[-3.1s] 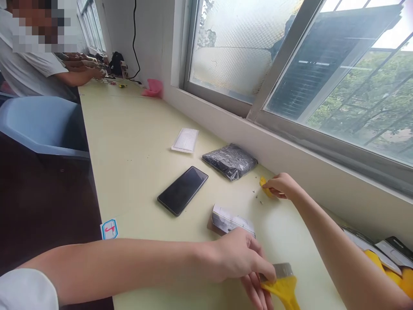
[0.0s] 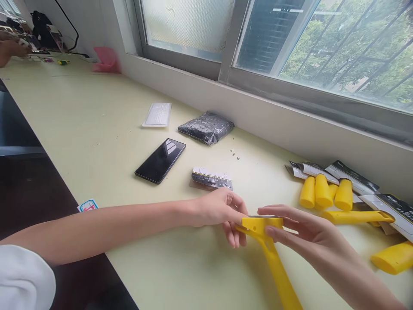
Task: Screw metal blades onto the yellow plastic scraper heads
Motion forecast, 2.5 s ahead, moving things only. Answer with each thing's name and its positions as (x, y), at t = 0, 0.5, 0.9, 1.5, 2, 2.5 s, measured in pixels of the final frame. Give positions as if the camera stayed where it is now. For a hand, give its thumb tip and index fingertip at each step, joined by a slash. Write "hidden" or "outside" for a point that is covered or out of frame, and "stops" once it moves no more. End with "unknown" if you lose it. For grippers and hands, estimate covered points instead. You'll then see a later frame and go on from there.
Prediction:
yellow plastic scraper with long handle: (275, 263) (298, 281) (299, 286) (309, 293) (310, 288) (304, 280)
yellow plastic clamp plate: (261, 226) (277, 240) (277, 244) (280, 242) (289, 249) (290, 246)
metal scraper blade: (259, 216) (279, 227) (277, 232) (280, 228) (287, 236) (286, 234)
left hand: (261, 225)/(248, 229) (272, 238)/(261, 243) (268, 239)/(256, 243) (280, 246)/(262, 251) (282, 260)/(262, 256) (283, 262)/(258, 254)
right hand: (269, 227)/(263, 210) (284, 234)/(268, 224) (283, 247)/(274, 249) (284, 241)/(272, 241) (286, 248)/(283, 279) (291, 247)/(283, 276)

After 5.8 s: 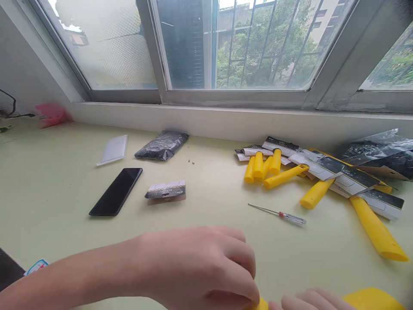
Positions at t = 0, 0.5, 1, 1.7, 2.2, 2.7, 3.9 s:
yellow plastic scraper with long handle: (361, 301) (266, 299) (225, 241) (218, 221) (217, 217) stops
yellow plastic clamp plate: (261, 305) (258, 295) (213, 223) (202, 208) (200, 206) (200, 211) (209, 210)
metal scraper blade: hidden hidden (209, 217) (198, 201) (197, 203) (197, 206) (207, 206)
tiny dark screw: (193, 164) (193, 164) (193, 164) (192, 167) (199, 217) (202, 221) (206, 226)
left hand: (253, 305)/outside (248, 308)/(261, 297) (209, 240)/(207, 247) (198, 222)/(197, 228) (198, 225)/(199, 228) (199, 226)/(202, 229) (202, 231)/(202, 232)

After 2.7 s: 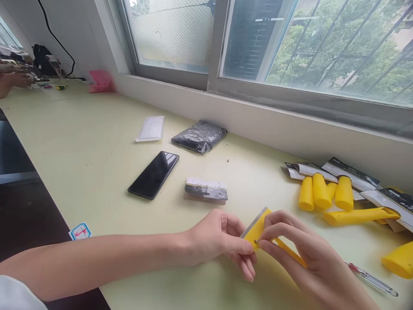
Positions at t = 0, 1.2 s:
yellow plastic clamp plate: (258, 231) (273, 234)
metal scraper blade: (254, 222) (268, 227)
left hand: (262, 252)/(257, 252) (264, 260)/(260, 258)
right hand: (266, 239)/(267, 252) (270, 253)/(277, 245)

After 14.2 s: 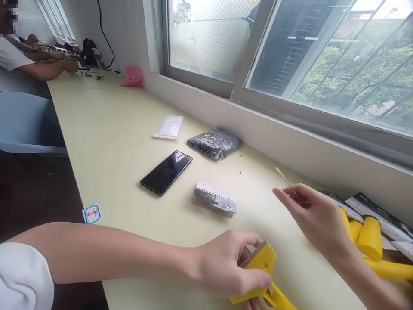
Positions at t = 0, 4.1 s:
yellow plastic scraper with long handle: (276, 298) outside
yellow plastic clamp plate: (258, 268) outside
left hand: (278, 286)/(272, 272) outside

